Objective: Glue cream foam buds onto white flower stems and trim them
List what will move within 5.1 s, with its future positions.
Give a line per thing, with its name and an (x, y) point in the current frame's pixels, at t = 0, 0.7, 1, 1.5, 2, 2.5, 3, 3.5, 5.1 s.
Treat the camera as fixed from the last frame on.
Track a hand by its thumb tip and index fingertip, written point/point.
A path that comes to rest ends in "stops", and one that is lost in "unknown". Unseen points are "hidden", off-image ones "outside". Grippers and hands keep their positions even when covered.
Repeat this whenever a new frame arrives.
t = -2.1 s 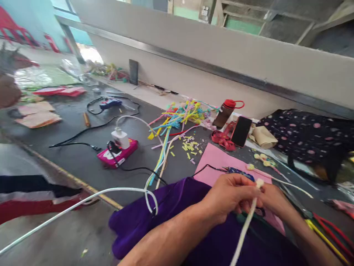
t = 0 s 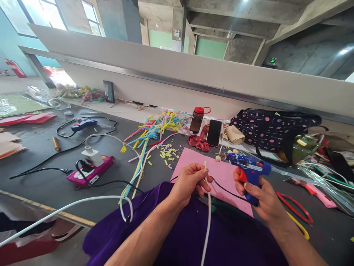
white flower stem with cream bud: (210, 212) (209, 211) (208, 211) (208, 212) (207, 211) (198, 200) (207, 205) (198, 206) (196, 199)
blue hot glue gun: (250, 168) (242, 181) (240, 181) (240, 181) (241, 182) (239, 168) (223, 178) (225, 186) hidden
left hand: (209, 169)/(207, 174) (208, 167)/(208, 173) (208, 167)/(208, 174) (208, 168)/(208, 175) (207, 168)/(208, 174) (196, 159)/(197, 164) (208, 172)/(210, 180) (202, 171)/(206, 179) (205, 174)/(204, 179)
right hand: (245, 183)/(240, 177) (235, 194)/(231, 193) (235, 195)/(233, 196) (234, 193)/(234, 195) (234, 195)/(233, 193) (237, 174)/(233, 176) (221, 179)/(220, 183) (225, 179)/(225, 175) unknown

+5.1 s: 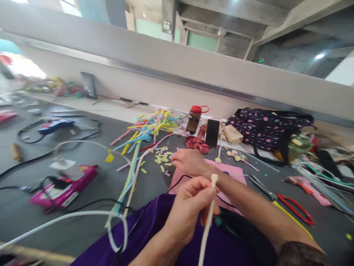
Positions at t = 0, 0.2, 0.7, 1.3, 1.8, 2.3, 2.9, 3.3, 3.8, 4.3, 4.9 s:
white flower stem with cream bud: (209, 222) (209, 221) (211, 221) (203, 228) (210, 239) (208, 241) (208, 243) (209, 245) (205, 240) (207, 244) (206, 245)
small pale foam piece: hidden hidden hidden (228, 183) (225, 194) (223, 193) (223, 193) (225, 193) (230, 182) (223, 193) (224, 192)
left hand: (216, 188)/(214, 193) (216, 188)/(216, 194) (219, 191)/(218, 197) (214, 183)/(214, 192) (223, 190)/(221, 194) (224, 189)/(223, 195) (226, 190)/(222, 200) (228, 192)/(223, 202) (221, 187)/(220, 200) (227, 189)/(222, 202) (226, 190)/(220, 198)

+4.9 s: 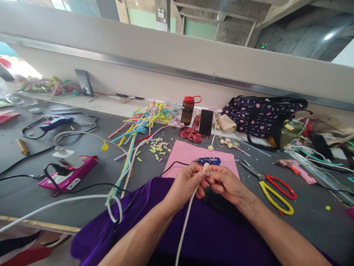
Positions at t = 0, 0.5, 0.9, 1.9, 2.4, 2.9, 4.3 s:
white flower stem with cream bud: (188, 214) (187, 211) (184, 212) (181, 214) (180, 215) (180, 215) (179, 209)
left hand: (209, 170)/(204, 178) (205, 171)/(204, 182) (208, 174)/(204, 183) (210, 179)/(207, 187) stops
right hand: (207, 173)/(208, 179) (207, 174)/(207, 174) (216, 170)/(215, 173) (217, 173)/(215, 175) (216, 173)/(214, 176) (215, 173)/(213, 177) (216, 186)/(208, 177)

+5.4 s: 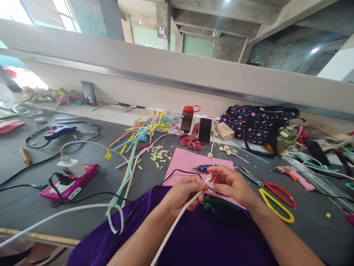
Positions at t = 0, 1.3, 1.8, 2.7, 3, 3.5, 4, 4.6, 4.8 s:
white flower stem with cream bud: (178, 219) (175, 221) (177, 221) (187, 219) (191, 219) (196, 213) (194, 204) (193, 201) (190, 202)
left hand: (206, 184)/(206, 189) (208, 190)/(209, 196) (207, 185)/(206, 192) (201, 183)/(202, 192) (201, 183)/(203, 193) (200, 184)/(208, 190) (196, 185)/(206, 191) (196, 185)/(207, 190) (192, 179)/(202, 183)
right hand: (215, 189)/(208, 172) (214, 193)/(208, 186) (219, 181)/(215, 159) (209, 177)/(212, 180) (212, 171)/(213, 173) (194, 161)/(195, 163) (162, 156)/(161, 159) (161, 170)/(160, 172) (166, 158)/(165, 160)

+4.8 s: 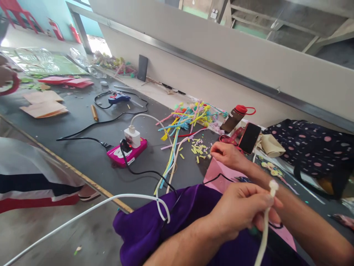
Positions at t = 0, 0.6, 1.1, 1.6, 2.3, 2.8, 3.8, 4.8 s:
white flower stem with cream bud: (266, 225) (268, 244) (269, 247) (262, 248) (268, 248) (271, 250) (271, 252) (270, 255)
small pale foam piece: (211, 154) (279, 196) (271, 195) (266, 196) (274, 199) (272, 203) (272, 200) (274, 205)
left hand: (273, 199)/(286, 210) (271, 191)/(268, 196) (275, 193)/(268, 201) (272, 196)/(263, 203) (275, 198)/(270, 206) (276, 199)/(270, 210) (280, 202)/(268, 205) (283, 208)/(270, 211)
right hand: (214, 155)/(211, 155) (283, 198)/(278, 197) (276, 194)/(269, 196) (267, 200)/(265, 202) (275, 202)/(275, 203) (274, 204)/(273, 205) (275, 201)/(271, 203) (278, 206)/(272, 209)

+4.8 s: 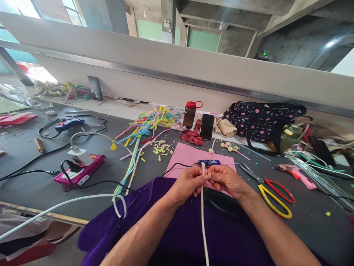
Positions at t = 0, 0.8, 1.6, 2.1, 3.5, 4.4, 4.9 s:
white flower stem with cream bud: (202, 214) (199, 211) (197, 210) (199, 211) (194, 205) stops
blue hot glue gun: (210, 163) (210, 163) (210, 163) (213, 167) (240, 177) (240, 174) (239, 173)
left hand: (210, 175)/(208, 181) (211, 174)/(208, 181) (205, 170)/(202, 181) (205, 179)/(203, 184) (201, 166)/(199, 174) (202, 170)/(198, 178) (202, 171)/(198, 178)
right hand: (209, 175)/(210, 179) (209, 174)/(210, 179) (224, 165)/(219, 167) (219, 175)/(220, 176) (238, 193)/(228, 189) (237, 187)/(231, 196) (236, 188)/(232, 196)

